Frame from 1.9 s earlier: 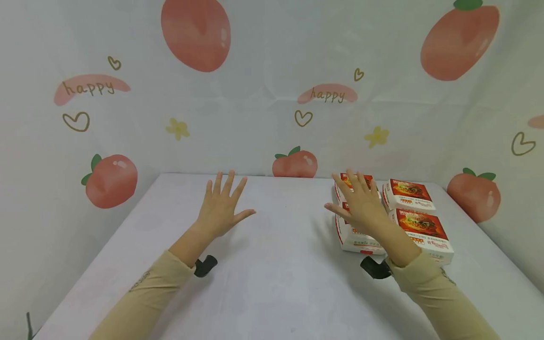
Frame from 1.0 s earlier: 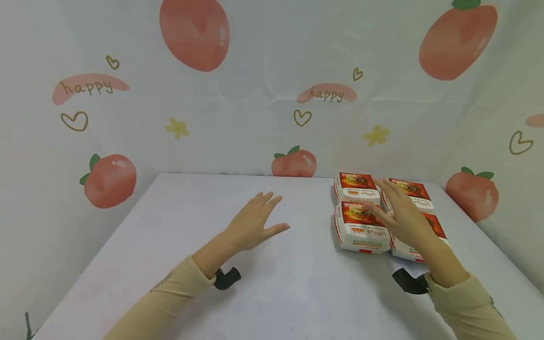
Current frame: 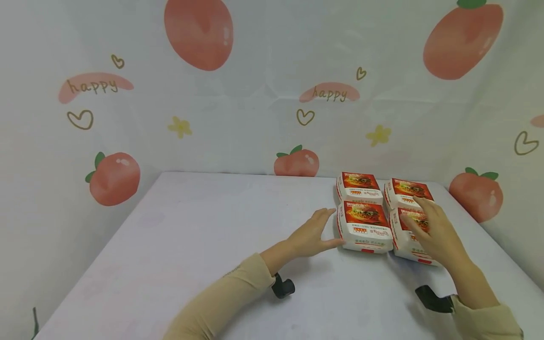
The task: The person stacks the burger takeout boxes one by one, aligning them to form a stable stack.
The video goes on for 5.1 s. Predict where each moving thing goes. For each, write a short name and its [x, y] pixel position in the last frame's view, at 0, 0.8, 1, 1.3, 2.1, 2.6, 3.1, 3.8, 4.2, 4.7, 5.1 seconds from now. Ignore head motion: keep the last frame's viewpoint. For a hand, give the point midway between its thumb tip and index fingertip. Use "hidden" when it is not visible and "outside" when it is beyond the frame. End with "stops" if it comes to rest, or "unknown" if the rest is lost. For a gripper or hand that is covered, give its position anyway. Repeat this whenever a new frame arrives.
red and white burger box: [365, 227] [366, 227] [366, 227] [366, 227] [364, 227] [353, 226] [339, 223] [308, 223] [292, 224] [285, 226] [285, 226]
left hand: [339, 226] [361, 231] [361, 231] [359, 232] [355, 230] [344, 228] [329, 226] [297, 227] [280, 230] [272, 230] [268, 229]
right hand: [410, 207] [419, 213] [421, 214] [422, 215] [427, 219] [422, 222] stops

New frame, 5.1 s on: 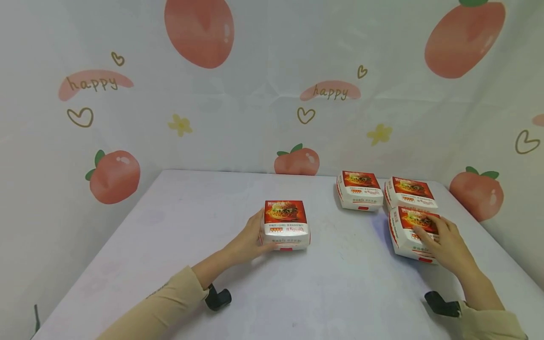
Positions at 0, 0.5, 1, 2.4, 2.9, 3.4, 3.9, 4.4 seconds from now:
red and white burger box: [417, 233] [417, 233] [417, 233] [389, 214] [377, 206] [360, 201] [347, 199] [333, 199]
right hand: [423, 223] [422, 230] [420, 230] [392, 211] [380, 205] [363, 201] [349, 200] [335, 199]

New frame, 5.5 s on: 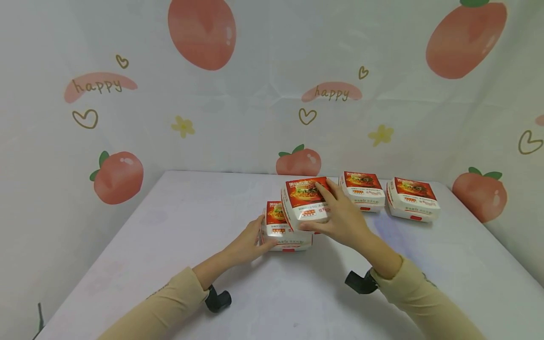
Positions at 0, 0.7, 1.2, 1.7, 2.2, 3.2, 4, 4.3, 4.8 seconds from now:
red and white burger box: [285, 231] [285, 237] [288, 241] stops
red and white burger box: [308, 203] [298, 205] [293, 207] stops
left hand: [269, 228] [273, 228] [272, 228] [274, 229] [276, 232] [276, 232] [262, 220] [264, 218] [268, 219]
right hand: [308, 205] [297, 206] [291, 206] [288, 206] [292, 205] [290, 206] [297, 202] [309, 196] [332, 193]

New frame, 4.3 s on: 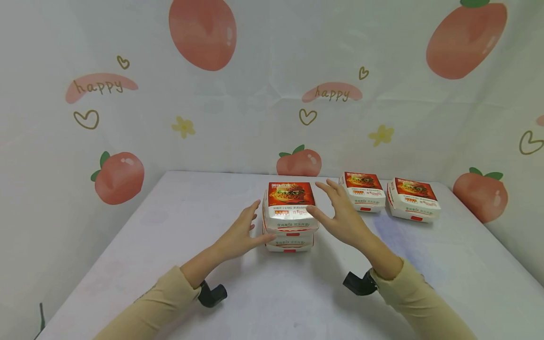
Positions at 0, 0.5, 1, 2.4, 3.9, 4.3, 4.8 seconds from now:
right hand: [310, 196] [332, 194] [356, 194] [430, 199] [424, 205] [426, 205] [429, 201]

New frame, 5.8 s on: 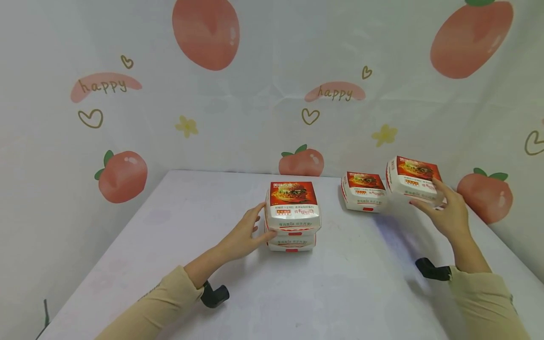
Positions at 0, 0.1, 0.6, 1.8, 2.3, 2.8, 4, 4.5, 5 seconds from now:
red and white burger box: [415, 180] [413, 180] [407, 176] [381, 170] [373, 169] [362, 168] [334, 172] [321, 177] [311, 179]
right hand: [425, 190] [424, 188] [417, 186] [392, 181] [384, 180] [374, 180] [346, 185] [333, 188] [323, 191]

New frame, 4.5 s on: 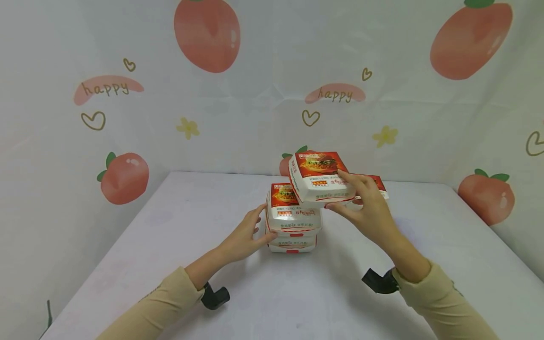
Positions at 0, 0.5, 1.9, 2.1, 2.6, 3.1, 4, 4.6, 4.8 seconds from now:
red and white burger box: [321, 178] [312, 181] [299, 184] stops
right hand: [333, 190] [323, 192] [305, 196] [304, 197] [302, 199] [302, 199] [302, 199] [306, 197] [316, 192]

